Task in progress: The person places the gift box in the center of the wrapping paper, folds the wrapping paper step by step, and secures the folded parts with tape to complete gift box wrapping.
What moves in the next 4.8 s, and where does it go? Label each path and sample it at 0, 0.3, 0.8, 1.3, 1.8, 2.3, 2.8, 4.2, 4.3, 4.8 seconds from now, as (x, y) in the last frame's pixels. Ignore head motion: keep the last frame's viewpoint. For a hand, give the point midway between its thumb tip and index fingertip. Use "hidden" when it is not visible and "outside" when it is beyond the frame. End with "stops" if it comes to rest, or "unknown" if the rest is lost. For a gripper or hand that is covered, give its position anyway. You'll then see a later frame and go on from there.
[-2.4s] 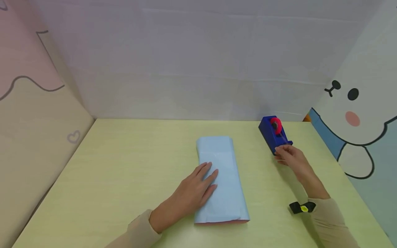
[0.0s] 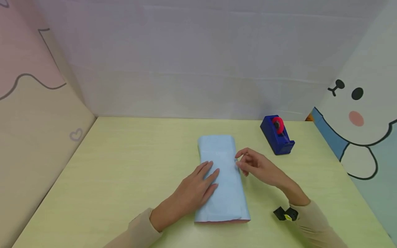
small piece of translucent pink tape: (238, 159) (236, 160) (238, 162) (237, 166) (236, 166) (236, 167) (236, 167) hidden hidden hidden
right hand: (237, 162) (234, 164) (235, 166) (238, 168) (237, 172) (237, 173) (235, 167) (230, 186) stops

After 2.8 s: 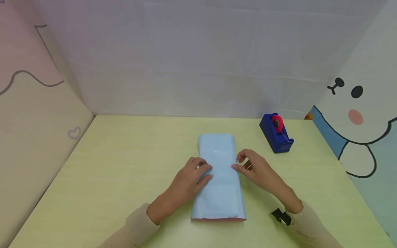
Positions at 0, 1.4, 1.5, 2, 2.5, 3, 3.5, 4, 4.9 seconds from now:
left hand: (210, 174) (208, 183) (209, 183) (209, 182) (211, 180) (213, 176) stops
right hand: (234, 165) (229, 185) (229, 185) (227, 185) (226, 183) (227, 182) (230, 180) (237, 194) (236, 207)

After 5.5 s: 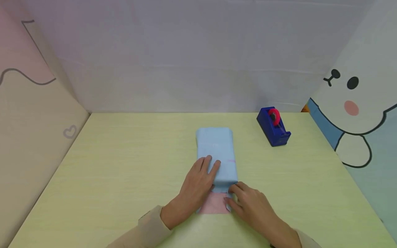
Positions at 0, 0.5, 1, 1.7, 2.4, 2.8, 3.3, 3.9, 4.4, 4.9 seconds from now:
left hand: (214, 172) (214, 171) (214, 169) (214, 170) (213, 168) (214, 168) (212, 171) (197, 178) (194, 198) (194, 196)
right hand: (227, 198) (225, 195) (220, 197) (219, 200) (218, 209) (221, 191) (224, 177) stops

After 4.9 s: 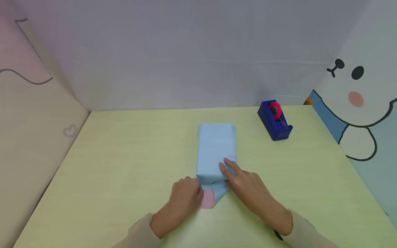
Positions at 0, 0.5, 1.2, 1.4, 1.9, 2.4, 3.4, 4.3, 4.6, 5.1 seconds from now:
left hand: (194, 193) (195, 187) (202, 190) (203, 188) (210, 188) (210, 189) (212, 190) (214, 194) (210, 194) (213, 190)

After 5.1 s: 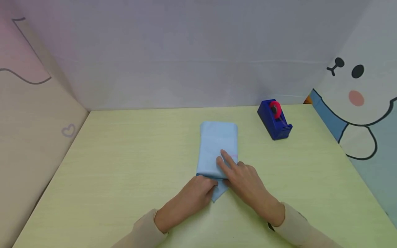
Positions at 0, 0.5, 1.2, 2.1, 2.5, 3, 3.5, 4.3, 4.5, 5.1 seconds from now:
left hand: (213, 189) (216, 186) (216, 187) (215, 187) (214, 194) (213, 201) (213, 185) (208, 184) (208, 184) (206, 162)

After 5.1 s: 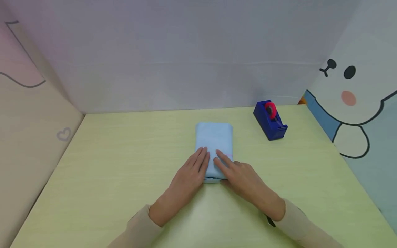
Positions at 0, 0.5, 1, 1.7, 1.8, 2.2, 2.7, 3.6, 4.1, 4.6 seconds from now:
right hand: (218, 172) (219, 171) (215, 172) (212, 179) (212, 179) (215, 176) (213, 175) (214, 170) (220, 167) (232, 156)

